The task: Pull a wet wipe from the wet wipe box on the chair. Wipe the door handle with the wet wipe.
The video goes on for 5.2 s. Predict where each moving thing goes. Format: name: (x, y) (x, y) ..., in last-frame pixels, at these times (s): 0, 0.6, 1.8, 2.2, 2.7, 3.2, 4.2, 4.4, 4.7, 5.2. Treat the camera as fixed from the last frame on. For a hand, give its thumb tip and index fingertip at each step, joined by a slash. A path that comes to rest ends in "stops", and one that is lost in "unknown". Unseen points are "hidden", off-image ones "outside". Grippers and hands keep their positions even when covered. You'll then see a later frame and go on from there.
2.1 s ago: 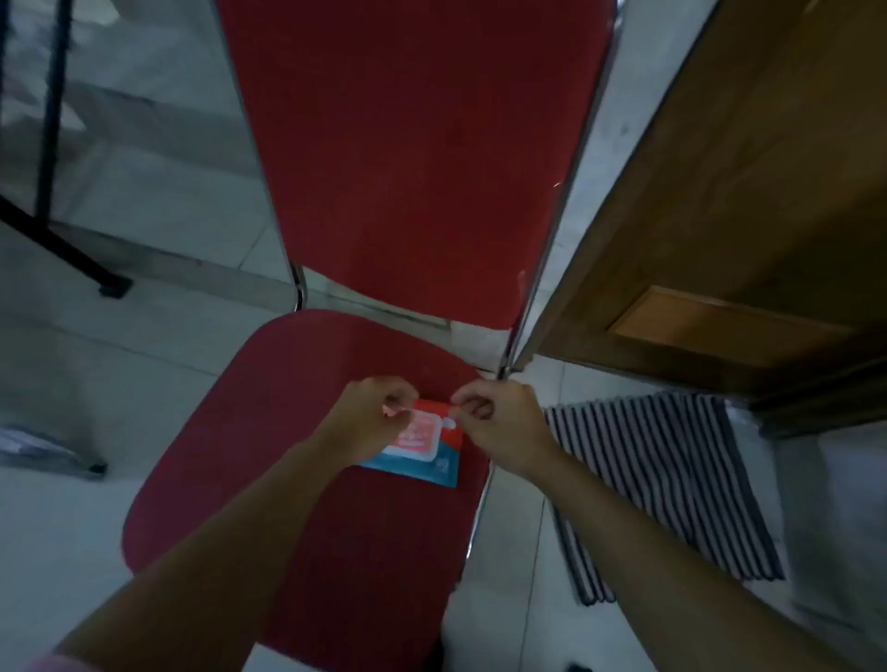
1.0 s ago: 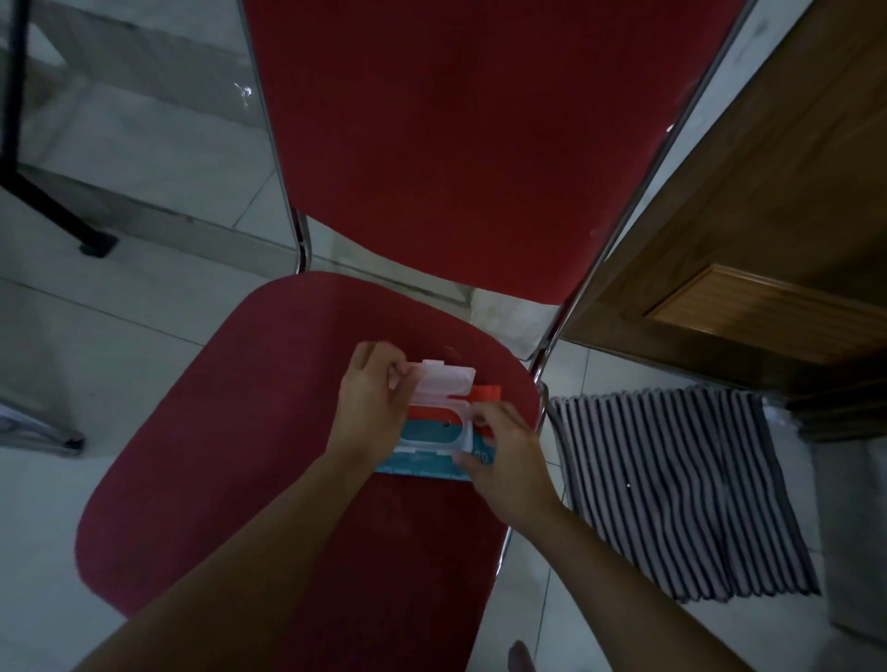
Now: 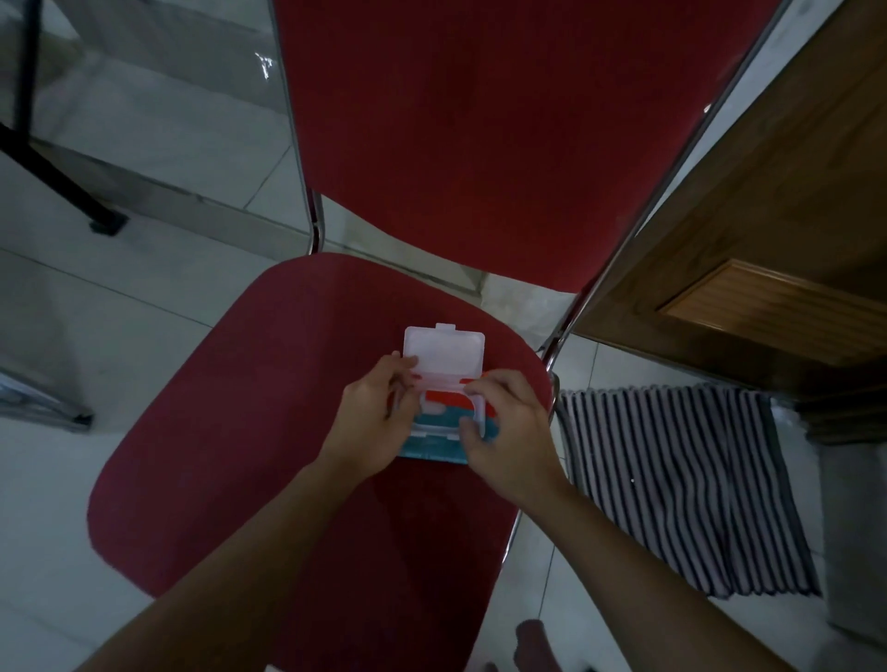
white wet wipe: hidden hidden (466, 379) (525, 358) (521, 395) (526, 394) (494, 429) (500, 424) (601, 392) hidden
left hand: (407, 383)/(413, 367) (397, 378)/(407, 387) (405, 385)/(417, 382) (419, 386)/(428, 373) (437, 397)/(436, 380) (452, 409)/(411, 347) (426, 440)/(437, 401) (439, 440)/(448, 389) (564, 375)/(564, 388) unknown
right hand: (464, 418)/(461, 382) (426, 401)/(425, 398) (473, 368)/(465, 364) (532, 355)/(515, 346) (525, 373)/(509, 376) (521, 366)/(500, 361) (500, 400)/(490, 401) (505, 404)/(499, 395) (621, 386)/(606, 356) unknown

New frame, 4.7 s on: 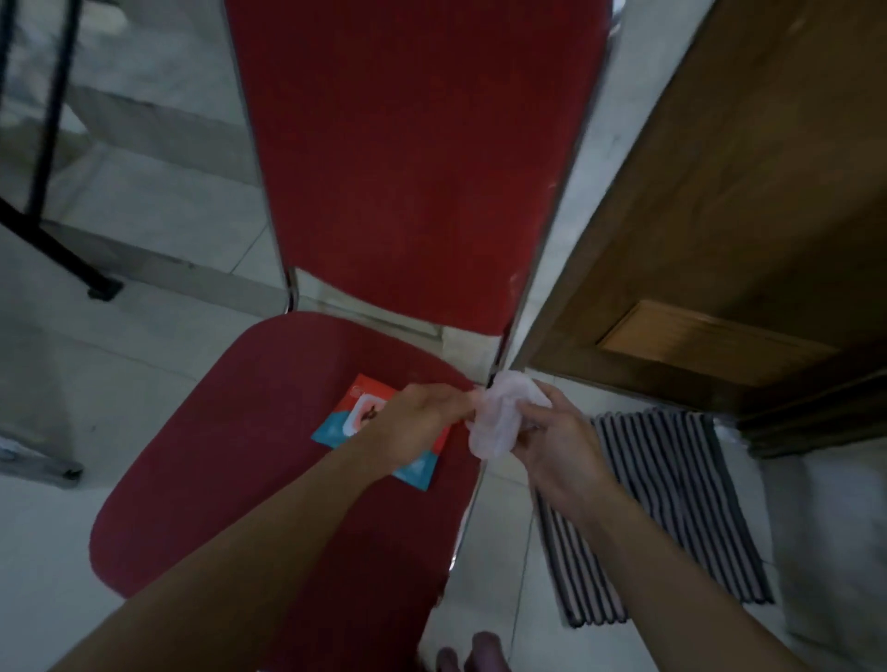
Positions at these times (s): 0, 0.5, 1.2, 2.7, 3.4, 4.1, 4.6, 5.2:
white wet wipe: (502, 413) outside hidden hidden outside outside outside outside
left hand: (471, 401)/(475, 411) outside unknown
right hand: (516, 407)/(507, 385) outside unknown

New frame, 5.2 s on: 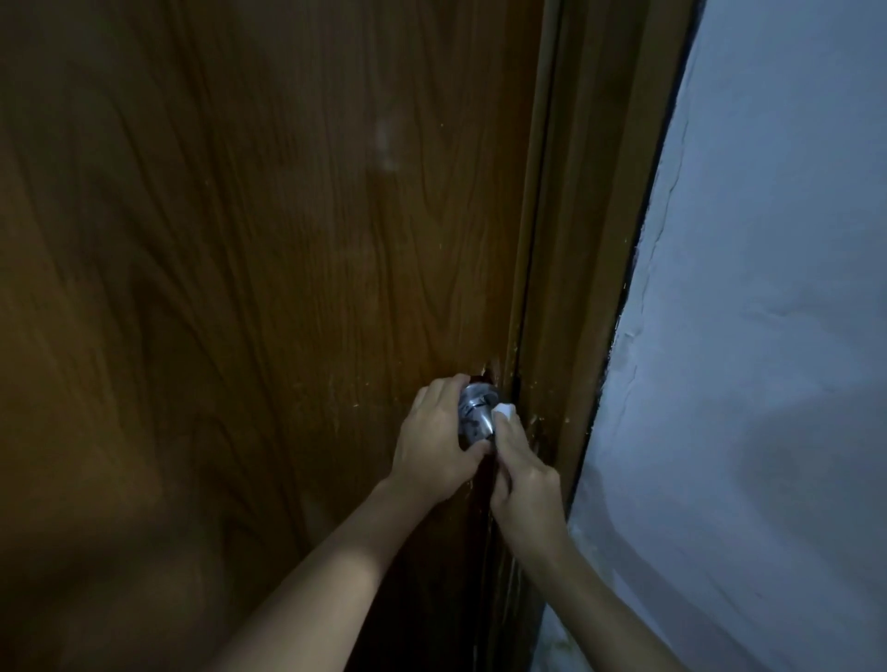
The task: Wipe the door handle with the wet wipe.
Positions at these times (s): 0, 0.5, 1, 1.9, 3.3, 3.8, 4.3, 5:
white wet wipe: (504, 413) (491, 409) (476, 411) (511, 448) (498, 455) (499, 455) (508, 435) (494, 468)
left hand: (493, 434)/(471, 366) (494, 436)/(470, 367) (490, 435)/(470, 368) (497, 437)/(467, 367) (496, 436)/(468, 364) (493, 436)/(467, 366) (510, 446)/(468, 366) (497, 465)/(467, 370)
right hand: (499, 465)/(499, 408) (498, 441)/(480, 398) (497, 449)/(473, 400) (521, 458)/(511, 418) (505, 452)/(495, 437) (504, 464)/(491, 442) (514, 424)/(508, 415) (492, 463)/(488, 453)

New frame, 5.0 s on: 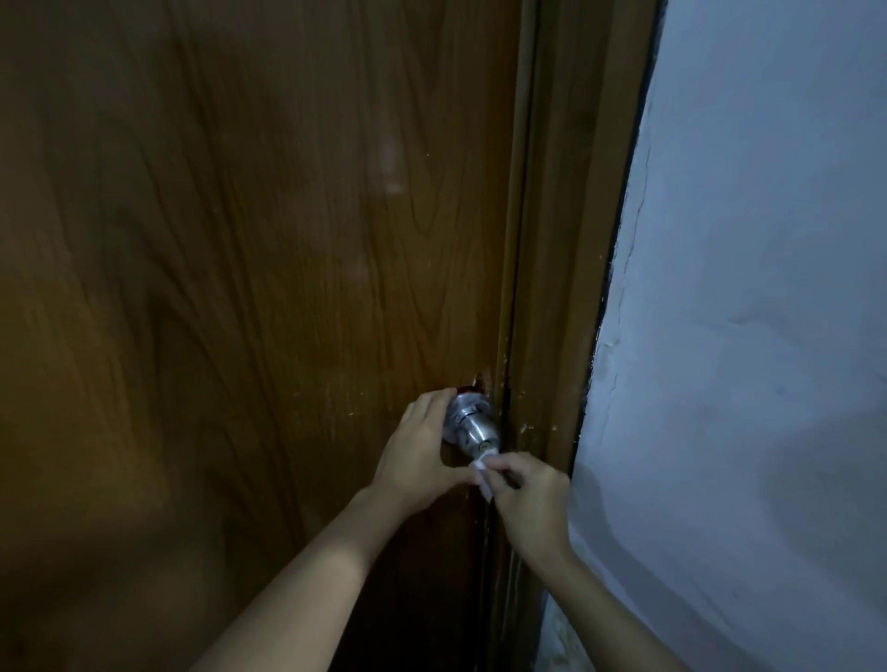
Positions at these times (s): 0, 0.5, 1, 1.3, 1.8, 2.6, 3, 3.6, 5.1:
white wet wipe: (484, 474) (459, 495) (488, 429) (476, 434) (477, 431) (491, 457) (475, 458) (487, 456) (478, 391)
left hand: (486, 471)/(458, 380) (464, 502)/(468, 469) (488, 432)/(489, 407) (480, 441)/(472, 413) (482, 451)/(467, 414) (499, 455)/(496, 441) (486, 462)/(480, 446) (492, 456)/(495, 438) (483, 451)/(439, 379)
right hand: (482, 469)/(479, 459) (462, 492)/(472, 482) (497, 458)/(483, 407) (483, 450)/(481, 410) (491, 453)/(484, 410) (495, 460)/(482, 416) (500, 459)/(480, 412) (509, 451)/(484, 405) (485, 401)/(476, 390)

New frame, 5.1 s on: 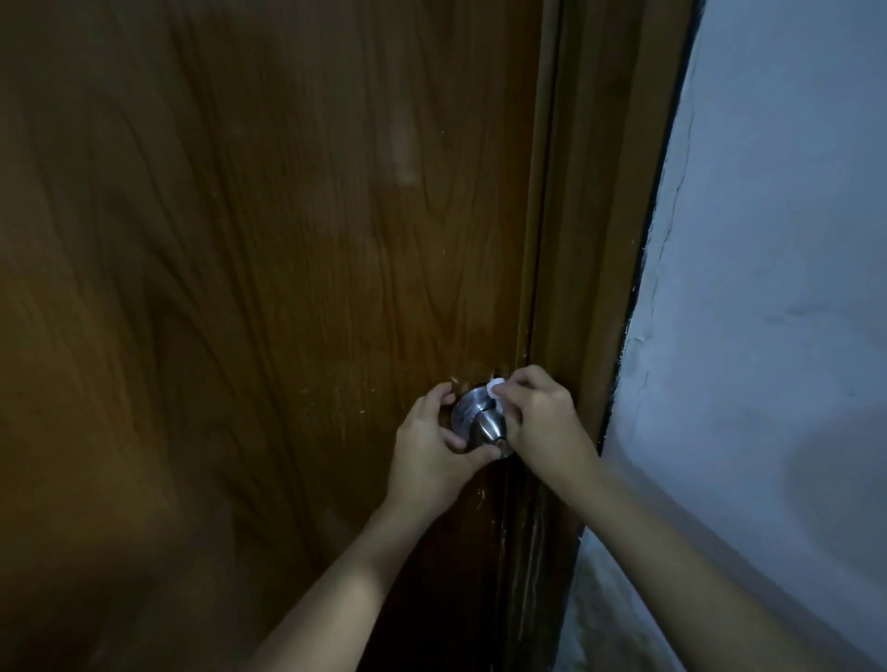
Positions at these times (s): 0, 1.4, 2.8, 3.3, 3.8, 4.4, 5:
white wet wipe: (496, 388) hidden (483, 392) (508, 401) (515, 415) hidden hidden
left hand: (501, 453)/(454, 375) (496, 436)/(464, 372) (493, 438)/(465, 373) (504, 443)/(467, 373) (501, 448)/(468, 376) (479, 459)/(472, 384) (443, 450)/(468, 384)
right hand: (503, 399)/(493, 387) (498, 403)/(488, 395) (486, 429)/(477, 385) (494, 431)/(502, 387) (520, 426)/(499, 408) (552, 414)/(508, 417) (534, 415)/(476, 429)

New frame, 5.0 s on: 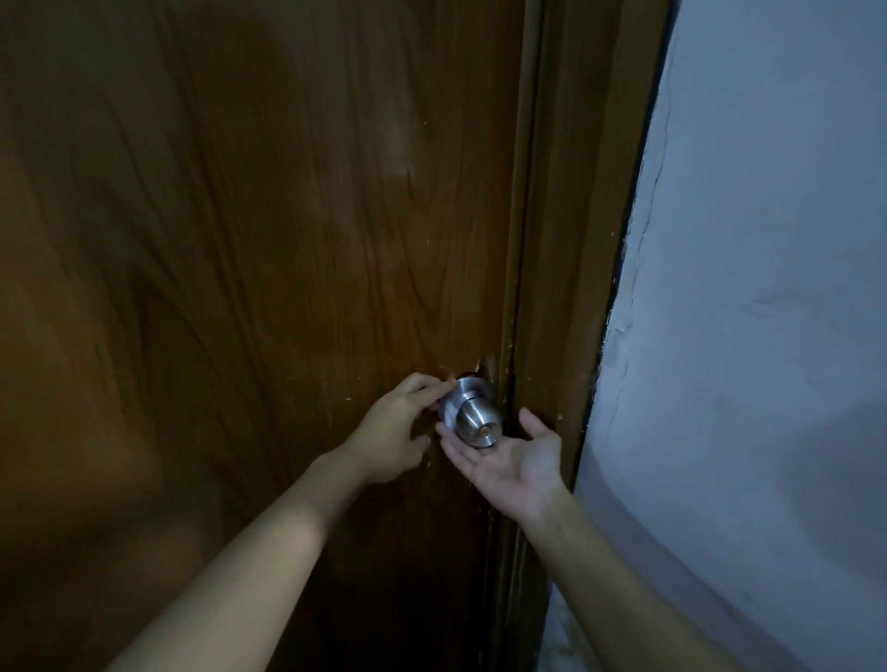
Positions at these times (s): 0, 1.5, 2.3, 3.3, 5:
white wet wipe: hidden (443, 429) (437, 420) (447, 392) (456, 390)
left hand: (428, 439)/(454, 374) (462, 433)/(460, 426) (448, 425)/(448, 425) (444, 388)/(456, 406) (418, 432)/(464, 398)
right hand: (518, 404)/(462, 419) (482, 404)/(478, 403) stops

